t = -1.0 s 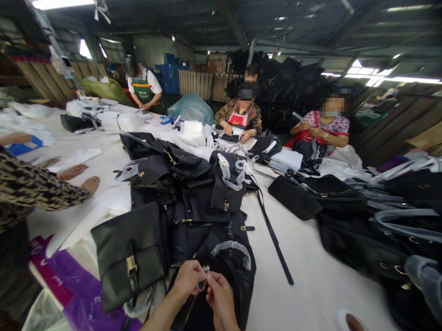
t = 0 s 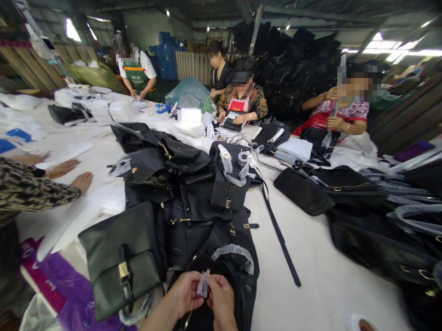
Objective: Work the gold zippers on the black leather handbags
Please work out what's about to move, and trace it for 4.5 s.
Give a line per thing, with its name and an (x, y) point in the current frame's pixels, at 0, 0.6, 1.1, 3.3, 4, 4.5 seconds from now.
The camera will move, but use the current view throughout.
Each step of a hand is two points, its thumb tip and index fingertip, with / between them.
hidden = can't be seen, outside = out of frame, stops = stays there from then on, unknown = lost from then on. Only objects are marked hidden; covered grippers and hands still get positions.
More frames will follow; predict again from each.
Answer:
black leather handbag with gold zippers: (218, 290) (219, 293) (218, 295) (216, 302) (214, 298) (213, 299)
small clear plastic zipper-pull wrap: (202, 286) (206, 291) (205, 292) (206, 276) (206, 282) (203, 300)
left hand: (203, 279)/(203, 283) (210, 280)/(202, 286) (209, 280)/(203, 286) (211, 281)/(202, 285) (211, 284)/(203, 294) (211, 285)/(205, 298)

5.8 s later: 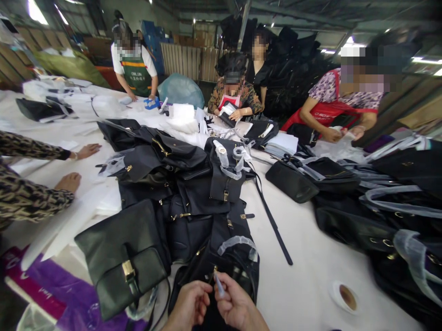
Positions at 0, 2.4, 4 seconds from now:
black leather handbag with gold zippers: (218, 287) (219, 268) (232, 323)
small clear plastic zipper-pull wrap: (220, 287) (210, 282) (243, 318)
left hand: (205, 289)/(211, 291) (207, 277)/(206, 273) (211, 327)/(223, 306)
right hand: (213, 273)/(222, 285) (204, 261)/(207, 274) (296, 291)/(284, 280)

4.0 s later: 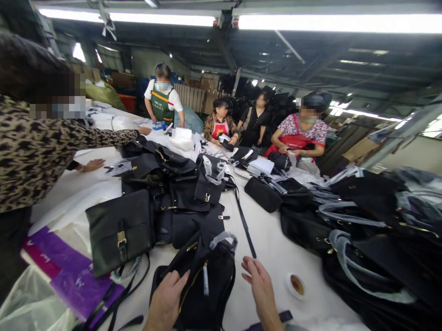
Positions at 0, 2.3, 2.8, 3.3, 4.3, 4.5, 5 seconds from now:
black leather handbag with gold zippers: (197, 283) (197, 324) (193, 320) (196, 320) (193, 310) (196, 312) (193, 304)
left hand: (180, 285)/(192, 271) (210, 319)/(213, 292) (162, 271)/(162, 284) (161, 253)/(161, 262) (200, 289)/(217, 278) (212, 279)/(214, 281) (204, 274)/(212, 280)

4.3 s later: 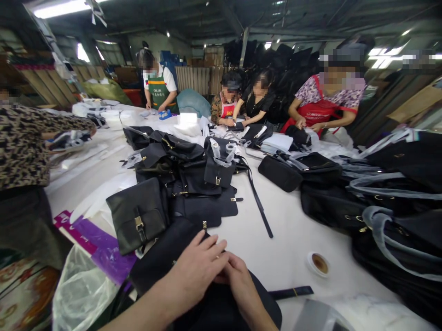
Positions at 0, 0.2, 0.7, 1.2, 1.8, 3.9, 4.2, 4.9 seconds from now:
black leather handbag with gold zippers: (206, 285) (209, 287) (205, 279) (204, 275) (201, 273) (200, 266) (198, 266) (197, 269)
left hand: (211, 267)/(228, 258) (223, 258)/(226, 260) (216, 253)/(224, 259) (220, 254)/(222, 258) (224, 254)/(222, 260) (225, 246)/(224, 251) stops
right hand: (217, 254)/(213, 262) (222, 250)/(216, 260) (227, 250)/(221, 259) (225, 248)/(221, 260) (226, 246)/(224, 262) (226, 249)/(224, 258) (228, 249)/(225, 256) (230, 251)/(227, 256)

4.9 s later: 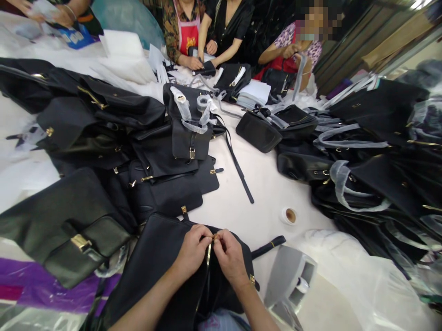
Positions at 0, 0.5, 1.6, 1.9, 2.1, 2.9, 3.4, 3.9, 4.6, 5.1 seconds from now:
black leather handbag with gold zippers: (183, 274) (180, 274) (183, 273) (182, 273) (183, 273) (182, 273) (182, 274) (183, 274) (183, 275) (180, 248)
left hand: (209, 238)/(210, 244) (206, 235)/(211, 236) (205, 247)/(206, 252) (205, 249)/(205, 254) (206, 250)/(205, 256) (207, 254)/(206, 258) (206, 249)/(204, 255) stops
right hand: (217, 239)/(215, 245) (216, 239)/(213, 245) (218, 245)/(217, 252) (218, 249)/(216, 256) (216, 254)/(214, 261) (218, 247)/(212, 251) (223, 246)/(218, 251) (217, 250)/(214, 257) (219, 244)/(215, 251) unknown

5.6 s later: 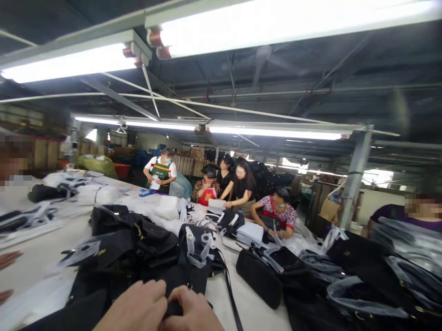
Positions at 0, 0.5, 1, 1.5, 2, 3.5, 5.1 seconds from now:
black leather handbag with gold zippers: (173, 317) outside hidden hidden hidden outside outside
left hand: (149, 328)/(163, 325) outside outside unknown
right hand: outside/(158, 319) outside unknown

